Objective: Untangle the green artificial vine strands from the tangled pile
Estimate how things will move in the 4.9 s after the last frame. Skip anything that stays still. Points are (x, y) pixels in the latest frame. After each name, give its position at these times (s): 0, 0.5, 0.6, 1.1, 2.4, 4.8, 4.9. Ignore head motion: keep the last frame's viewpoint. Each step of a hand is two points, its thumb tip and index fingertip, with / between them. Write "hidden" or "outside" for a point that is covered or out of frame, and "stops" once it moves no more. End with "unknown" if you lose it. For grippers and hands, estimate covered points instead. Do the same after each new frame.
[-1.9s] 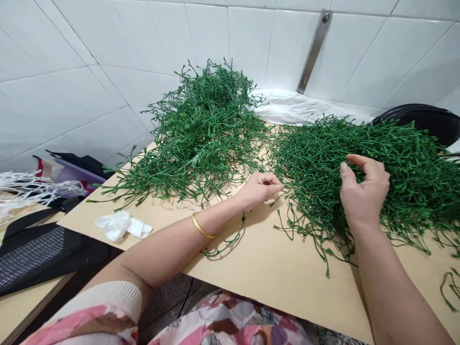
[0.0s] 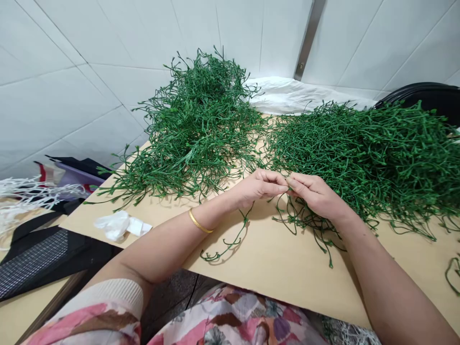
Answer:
green artificial vine strands: (244, 222) (243, 220) (243, 220) (253, 232) (242, 207) hidden hidden
left hand: (289, 191)/(286, 195) (284, 182)/(281, 185) (285, 182)/(284, 186) (286, 184)/(284, 193) (269, 161)/(270, 166) (257, 114)/(262, 107) (238, 122)/(240, 118)
right hand: (288, 182)/(299, 195) (302, 168)/(299, 172) (293, 173)/(285, 174) (282, 177)/(288, 192) (307, 171)/(318, 161) (279, 191)/(279, 194) (278, 191)/(279, 194)

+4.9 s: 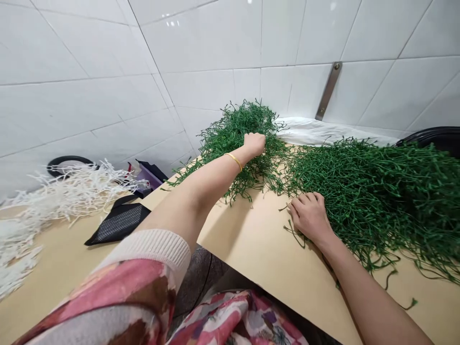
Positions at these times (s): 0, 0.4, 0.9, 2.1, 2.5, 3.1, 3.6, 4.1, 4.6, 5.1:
tangled clump of green vine strands: hidden hidden hidden (285, 200) (284, 181) (331, 146) (329, 133) hidden hidden hidden
left hand: (265, 148)/(267, 145) (252, 101)/(255, 102) unknown
right hand: (291, 205)/(293, 209) (292, 205)/(293, 208) (290, 205)/(294, 208) (275, 173)/(277, 179) (274, 164)/(279, 171) (338, 130)/(333, 139) (356, 128)/(347, 134) (271, 190)/(265, 183) (305, 196)/(297, 189) (300, 199)/(298, 201)

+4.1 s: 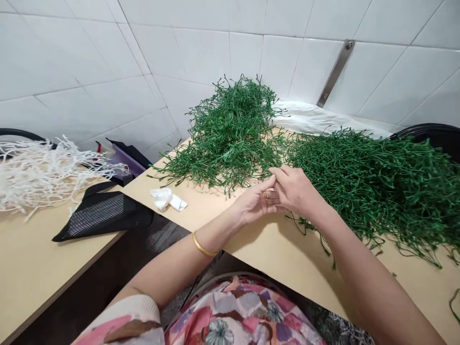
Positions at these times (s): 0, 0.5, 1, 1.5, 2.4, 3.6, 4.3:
small bunch of green vine strands: hidden hidden hidden hidden (279, 182) (285, 206) (281, 202)
left hand: (276, 178)/(282, 185) (275, 188)/(277, 190) (273, 170)/(272, 172) (299, 170)/(284, 191) (288, 174)/(289, 172) (300, 187)/(290, 198) (290, 183)/(281, 184)
right hand: (277, 180)/(270, 172) (312, 187)/(303, 180) (305, 189)/(302, 192) (315, 187)/(312, 186) (299, 197)/(296, 196) (321, 190)/(315, 180) (307, 193)/(303, 185)

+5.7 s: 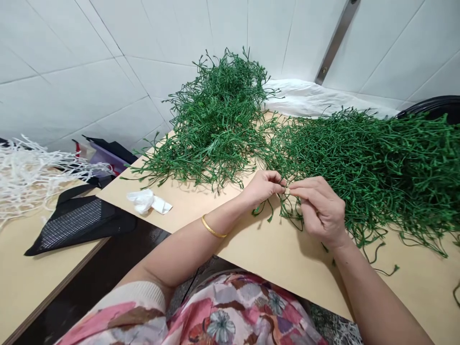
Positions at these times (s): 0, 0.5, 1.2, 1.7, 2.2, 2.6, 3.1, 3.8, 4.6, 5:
small bunch of green vine strands: (273, 203) (276, 204) (274, 208) (274, 208) (274, 211) (265, 198) (269, 201) (272, 202) (269, 201) (268, 201)
left hand: (287, 192)/(283, 188) (289, 191)/(282, 187) (289, 194)/(285, 191) (285, 194)/(278, 197) (283, 197)/(277, 200) (287, 188)/(281, 189) (288, 183)/(277, 185) (288, 184)/(285, 188) (290, 188)/(286, 191) (287, 187)/(286, 187)
right hand: (302, 199)/(288, 195) (295, 192)/(286, 187) (293, 192)/(288, 192) (293, 192)/(288, 193) (290, 192)/(298, 202) (302, 184)/(306, 196) (333, 172)/(348, 157) (291, 187)/(290, 187) (287, 192)/(289, 192) (289, 191)/(290, 189)

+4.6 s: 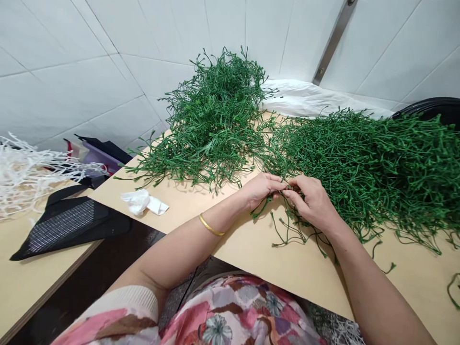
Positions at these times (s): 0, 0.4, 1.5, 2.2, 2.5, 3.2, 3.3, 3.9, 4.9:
small bunch of green vine strands: (267, 201) (267, 201) (263, 197) (271, 199) (271, 194) (273, 192) (274, 195) (278, 197) (274, 194)
left hand: (289, 188)/(285, 191) (285, 186)/(284, 187) (288, 180)/(288, 181) (285, 176)/(290, 179) (286, 173)/(292, 179) (285, 183)/(276, 180) (287, 182)/(275, 182) (288, 189)/(276, 192) (293, 182)/(288, 189)
right hand: (286, 192)/(288, 191) (287, 191)/(288, 189) (316, 171)/(311, 180) (289, 187)/(286, 185) (297, 182)/(297, 188) (295, 184)/(292, 178) (283, 190)/(284, 178) (289, 186)/(283, 184) (318, 172)/(317, 173)

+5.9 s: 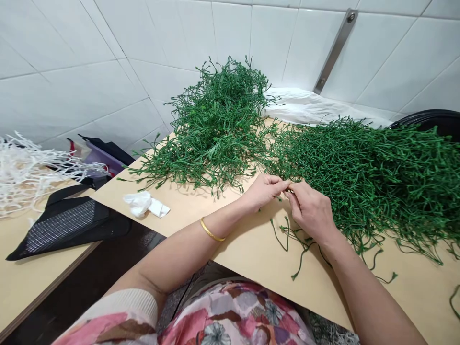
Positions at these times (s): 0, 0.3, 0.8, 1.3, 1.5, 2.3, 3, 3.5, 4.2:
small bunch of green vine strands: (282, 195) (282, 197) (278, 214) (268, 181) (275, 182) (274, 187) (286, 194) (281, 194) (284, 200)
left hand: (294, 182)/(281, 195) (295, 185)/(280, 195) (293, 178)/(281, 190) (273, 162)/(275, 162) (275, 162)/(279, 162) (282, 167)/(278, 171) (291, 175)/(291, 181) (295, 184)/(285, 191) (300, 195)/(290, 201)
right hand: (289, 194)/(287, 194) (290, 194)/(290, 202) (326, 191)/(321, 204) (304, 236)/(296, 218) (275, 256)/(267, 236) (309, 197)/(300, 185) (296, 197)/(297, 206) (305, 197)/(298, 196) (289, 205)/(292, 193)

